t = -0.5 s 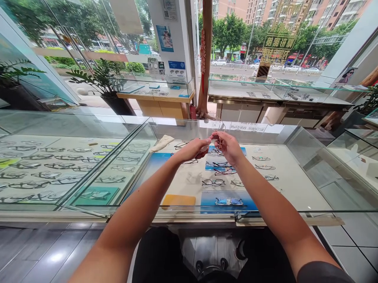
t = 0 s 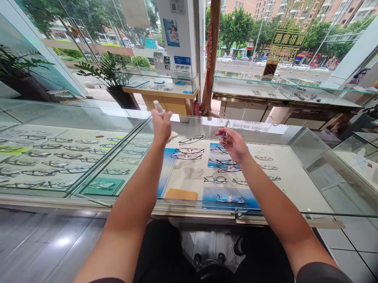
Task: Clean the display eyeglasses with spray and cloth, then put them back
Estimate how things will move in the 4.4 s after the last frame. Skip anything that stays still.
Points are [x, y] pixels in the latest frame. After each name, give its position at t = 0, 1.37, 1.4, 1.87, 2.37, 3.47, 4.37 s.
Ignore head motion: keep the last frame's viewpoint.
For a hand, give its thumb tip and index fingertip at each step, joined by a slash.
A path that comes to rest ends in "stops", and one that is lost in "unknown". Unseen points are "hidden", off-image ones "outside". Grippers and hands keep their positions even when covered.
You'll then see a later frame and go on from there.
small spray bottle: [160, 110] [150, 127] stops
beige cleaning cloth: [173, 136] [171, 135] [170, 133] [183, 128] hidden [211, 128] [211, 129]
thin metal-frame eyeglasses: [225, 134] [224, 135] [224, 134] [226, 134] [224, 136] [216, 134] [215, 137]
left hand: [170, 114]/[164, 112] [181, 132]/[173, 134] [180, 130]/[172, 133] [184, 115]/[184, 120] unknown
right hand: [223, 128]/[219, 132] [223, 129]/[220, 131] [224, 129]/[220, 131] [225, 128]/[221, 131] [222, 129]/[218, 133] [215, 133]/[212, 138] [213, 135]/[210, 140]

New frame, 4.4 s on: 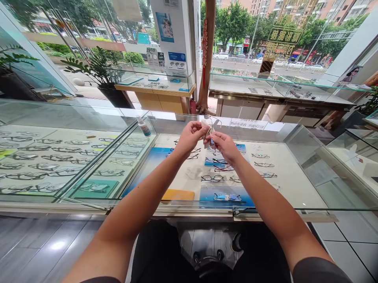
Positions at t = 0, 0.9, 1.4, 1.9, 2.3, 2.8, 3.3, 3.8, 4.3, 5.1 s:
beige cleaning cloth: [205, 129] [208, 129] [206, 127] [204, 129] [206, 127] [207, 128] [207, 130] [202, 120] [212, 129] [220, 144]
thin metal-frame eyeglasses: [211, 136] [207, 136] [208, 134] [208, 134] [209, 134] [210, 134] [209, 136] [212, 128] [220, 129] [221, 133]
left hand: [210, 126]/[204, 128] [208, 125]/[207, 127] [209, 131]/[208, 128] [204, 121]/[205, 129] [212, 131]/[208, 129] [207, 129]/[208, 129] [204, 118]/[208, 129] [203, 120]/[207, 118] [212, 128]/[216, 132] [218, 135]/[220, 140]
right hand: [209, 134]/[206, 140] [205, 137]/[204, 143] [207, 137]/[206, 141] [206, 136]/[205, 141] [207, 136]/[206, 141] [209, 135]/[209, 140] [206, 136]/[206, 141] [213, 133]/[213, 137] [221, 128]/[220, 134] [221, 124]/[219, 129]

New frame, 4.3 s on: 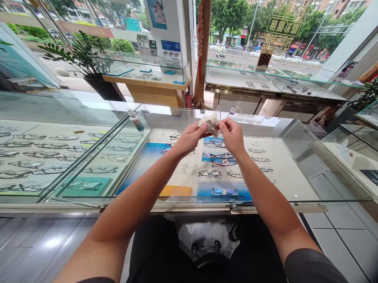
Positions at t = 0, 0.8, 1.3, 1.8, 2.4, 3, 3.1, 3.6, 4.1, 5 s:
beige cleaning cloth: [209, 124] [218, 140] [213, 140] [211, 138] [209, 134] [208, 135] [208, 135] [204, 130] [210, 135] [212, 138]
left hand: [209, 123]/[213, 127] [216, 129]/[217, 135] [213, 125]/[215, 134] [219, 134]/[219, 131] [219, 131]/[217, 129] [217, 134]/[217, 134] [218, 137]/[218, 133] [215, 125]/[213, 131] [218, 137]/[217, 135] [216, 132]/[216, 138]
right hand: [218, 122]/[217, 129] [218, 118]/[217, 123] [212, 122]/[209, 127] [214, 121]/[210, 126] [214, 121]/[210, 124] [217, 122]/[214, 123] [218, 121]/[214, 123] [213, 123]/[208, 125] [218, 122]/[214, 124] [218, 124]/[214, 125]

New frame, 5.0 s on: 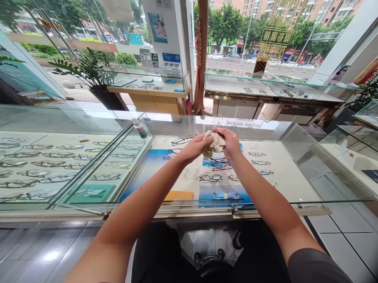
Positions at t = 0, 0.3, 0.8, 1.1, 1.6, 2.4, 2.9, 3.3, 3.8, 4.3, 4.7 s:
beige cleaning cloth: [212, 142] [211, 141] [211, 138] [208, 132] [212, 124] [212, 131] [216, 139] [204, 123] [185, 127] [165, 136] [144, 144]
thin metal-frame eyeglasses: [217, 135] [216, 135] [219, 129] [220, 129] [213, 129] [224, 126] [226, 128] [210, 127] [221, 124] [217, 127] [209, 129]
left hand: [216, 136]/[216, 142] [221, 141]/[217, 140] [206, 123]/[212, 131] [203, 124]/[206, 125] [208, 126]/[210, 129] [212, 129]/[215, 131] [213, 132]/[214, 137] [203, 122]/[206, 123] [182, 120]/[183, 124] unknown
right hand: [217, 129]/[214, 130] [217, 129]/[213, 131] [220, 124]/[216, 126] [222, 122]/[220, 124] [211, 132]/[207, 134] [226, 121]/[221, 121] [229, 118]/[225, 122] [212, 133]/[212, 138] [220, 126]/[218, 132] [219, 128]/[218, 133] [217, 132]/[217, 138]

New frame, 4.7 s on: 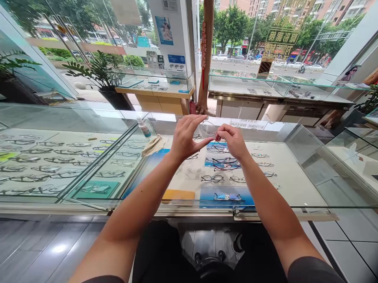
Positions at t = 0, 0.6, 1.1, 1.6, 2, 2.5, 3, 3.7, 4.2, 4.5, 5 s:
thin metal-frame eyeglasses: [210, 129] [205, 120] [218, 74] [217, 81] [219, 82] [219, 85] [219, 85] [220, 84] stops
left hand: [214, 139]/[208, 117] [203, 122]/[189, 113] [213, 81]/[196, 69] [211, 90]/[196, 81] [211, 90]/[197, 80] [211, 91]/[199, 78] [211, 91]/[200, 79] [212, 93]/[202, 85] [212, 89]/[200, 78] [215, 88]/[201, 78] [215, 89]/[202, 75]
right hand: [218, 132]/[218, 138] [215, 130]/[224, 116] [232, 84]/[240, 71] [232, 89]/[238, 77] [233, 92]/[238, 81] [234, 95]/[238, 87] [235, 95]/[238, 86] [237, 92]/[239, 82] [243, 92]/[239, 79] stops

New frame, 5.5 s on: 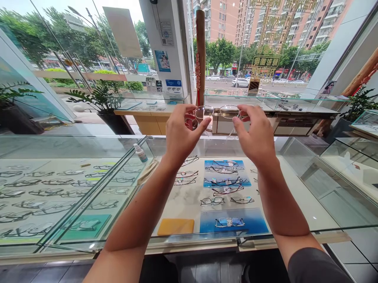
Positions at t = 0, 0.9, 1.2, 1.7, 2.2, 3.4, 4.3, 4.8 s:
left hand: [210, 119]/[199, 111] [210, 118]/[198, 109] [211, 119]/[198, 109] [210, 119]/[197, 109] [210, 118]/[197, 109] [211, 119]/[198, 108] [206, 119]/[188, 102] [203, 115]/[188, 98]
right hand: [238, 119]/[233, 108] [237, 119]/[231, 108] [238, 120]/[232, 109] [237, 119]/[231, 108] [236, 119]/[232, 109] [236, 120]/[231, 109] [240, 104]/[231, 105] [237, 107]/[233, 108]

